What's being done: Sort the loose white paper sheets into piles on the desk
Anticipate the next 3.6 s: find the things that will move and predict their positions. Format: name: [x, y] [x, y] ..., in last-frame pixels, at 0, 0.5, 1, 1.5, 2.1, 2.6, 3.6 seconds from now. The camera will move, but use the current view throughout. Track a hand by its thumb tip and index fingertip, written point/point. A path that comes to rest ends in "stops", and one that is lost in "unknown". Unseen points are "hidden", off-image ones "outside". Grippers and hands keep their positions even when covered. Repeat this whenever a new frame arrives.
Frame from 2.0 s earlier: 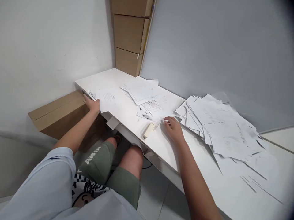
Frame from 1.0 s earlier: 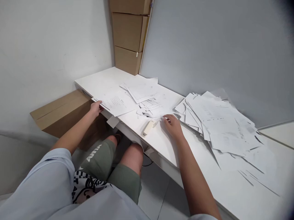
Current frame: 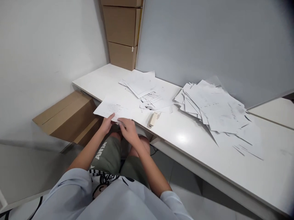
white paper stack with printed text: [113, 110] [132, 140] [207, 131] [196, 124] [202, 128] [142, 143] [155, 129]
left hand: [116, 114]/[115, 111] [127, 152]/[123, 137] [194, 134]/[187, 120] [191, 126]/[186, 121] [187, 128]/[185, 126] [128, 140]/[126, 138] [145, 132]/[143, 126]
right hand: [122, 125]/[118, 122] [156, 150]/[154, 146] [243, 148]/[236, 143] [224, 145]/[222, 143] [228, 148]/[227, 150] [156, 160]/[156, 159] [173, 121]/[176, 118]

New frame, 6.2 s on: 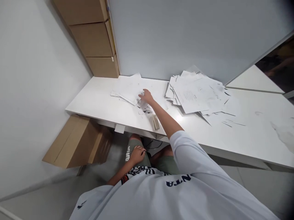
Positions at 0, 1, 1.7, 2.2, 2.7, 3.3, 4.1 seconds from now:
white sheets with rectangular border: [140, 98] [137, 97] [125, 124] [168, 134] [216, 135] [209, 134] [156, 135]
left hand: [145, 153]/[147, 153] [142, 152]/[144, 153] [119, 129]/[119, 125] [141, 137]/[140, 131] [192, 135]/[193, 128] [192, 136]/[194, 136] [143, 127]/[138, 119]
right hand: [139, 95]/[142, 90] [142, 97]/[143, 94] [145, 130]/[141, 126] [185, 141]/[186, 138] [229, 136]/[234, 135] [219, 131]/[222, 130] [181, 139]/[178, 136]

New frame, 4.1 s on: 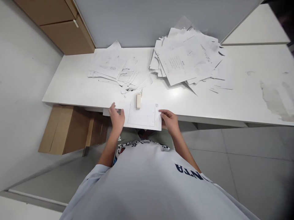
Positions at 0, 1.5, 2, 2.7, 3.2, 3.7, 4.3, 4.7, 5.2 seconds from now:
white sheets with rectangular border: [137, 115] [181, 60] [184, 59] stops
white sheets with oval stamp: hidden [110, 68] [113, 78] [161, 104] [198, 99] [180, 97] [142, 126] [142, 120] [146, 120]
left hand: [122, 110]/[116, 102] [111, 80]/[109, 72] [110, 94]/[111, 92] [146, 122]/[156, 114] [169, 102]/[165, 89] [157, 101]/[157, 99] [124, 126]/[125, 127] [123, 120]/[122, 119] [128, 121]/[125, 121]
right hand: [161, 115]/[159, 112] [202, 67]/[208, 62] [185, 102]/[187, 99] [170, 112]/[170, 108] [206, 109]/[210, 104] [201, 103]/[200, 103] [159, 122]/[158, 121] [158, 118]/[158, 117] [162, 116]/[162, 116]

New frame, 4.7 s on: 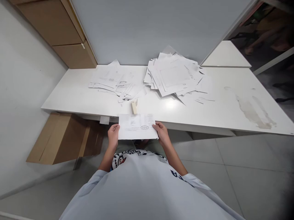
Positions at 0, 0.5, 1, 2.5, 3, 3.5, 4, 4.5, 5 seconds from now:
white sheets with oval stamp: [137, 126] [141, 127] [143, 116] [179, 77] stops
white sheets with oval stamp: hidden hidden hidden hidden [114, 82] [120, 87] [118, 116] [114, 127] [104, 110]
left hand: [120, 126]/[119, 126] [124, 128]/[122, 128] [129, 107]/[130, 103] [115, 92]/[117, 91] [120, 87]/[112, 79] [113, 94]/[115, 93] [115, 129]/[117, 125] [100, 131]/[104, 127] [90, 111]/[91, 111]
right hand: [152, 125]/[152, 124] [156, 123]/[156, 123] [156, 109]/[156, 105] [176, 92]/[183, 87] [167, 117]/[166, 112] [168, 117]/[167, 112] [126, 129]/[122, 126] [121, 129]/[122, 126] [114, 109]/[113, 104]

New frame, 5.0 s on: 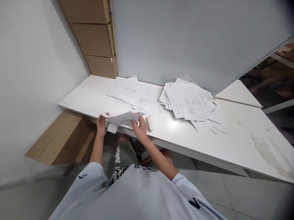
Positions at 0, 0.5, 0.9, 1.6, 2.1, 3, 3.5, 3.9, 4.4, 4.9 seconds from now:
white sheets with oval stamp: [122, 119] [118, 115] [138, 144] [155, 133] [155, 132] [191, 97] [192, 108] [189, 105] stops
left hand: [107, 115]/[108, 116] [103, 111]/[104, 114] [122, 143]/[121, 145] [137, 134]/[135, 135] [160, 125]/[160, 118] [138, 109]/[140, 106] [134, 103]/[136, 100] [128, 92]/[125, 90] [127, 89]/[117, 88] [124, 94]/[119, 93]
right hand: [134, 120]/[133, 115] [130, 123]/[129, 121] [154, 147]/[152, 143] [173, 138]/[171, 133] [168, 135]/[166, 130] [208, 106]/[210, 101] [189, 127]/[193, 124] [180, 128]/[181, 123] [181, 127]/[181, 123] [183, 126]/[180, 123]

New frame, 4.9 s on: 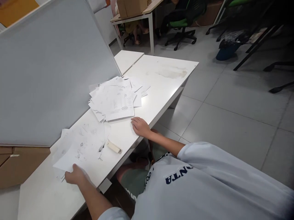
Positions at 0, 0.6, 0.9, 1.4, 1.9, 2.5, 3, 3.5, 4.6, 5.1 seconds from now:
white sheets with dark drawings: [76, 154] [73, 173] [78, 172] [80, 188] [131, 182] [133, 163] [122, 161] [125, 156] [113, 98] [109, 114]
left hand: [74, 164]/[71, 168] [75, 190]/[67, 191] [80, 187]/[71, 190] [88, 193]/[84, 193] [123, 198]/[123, 195] [125, 179]/[123, 176] [109, 173]/[97, 175] [115, 140]/[110, 135] [99, 156]/[92, 154] [96, 159]/[88, 161]
right hand: [133, 125]/[130, 124] [133, 125]/[131, 126] [133, 125]/[131, 125] [133, 133]/[129, 132] [132, 158]/[122, 147] [142, 146]/[136, 140] [133, 146]/[128, 140] [132, 144]/[126, 141] [116, 98]/[111, 97] [101, 118]/[100, 110]

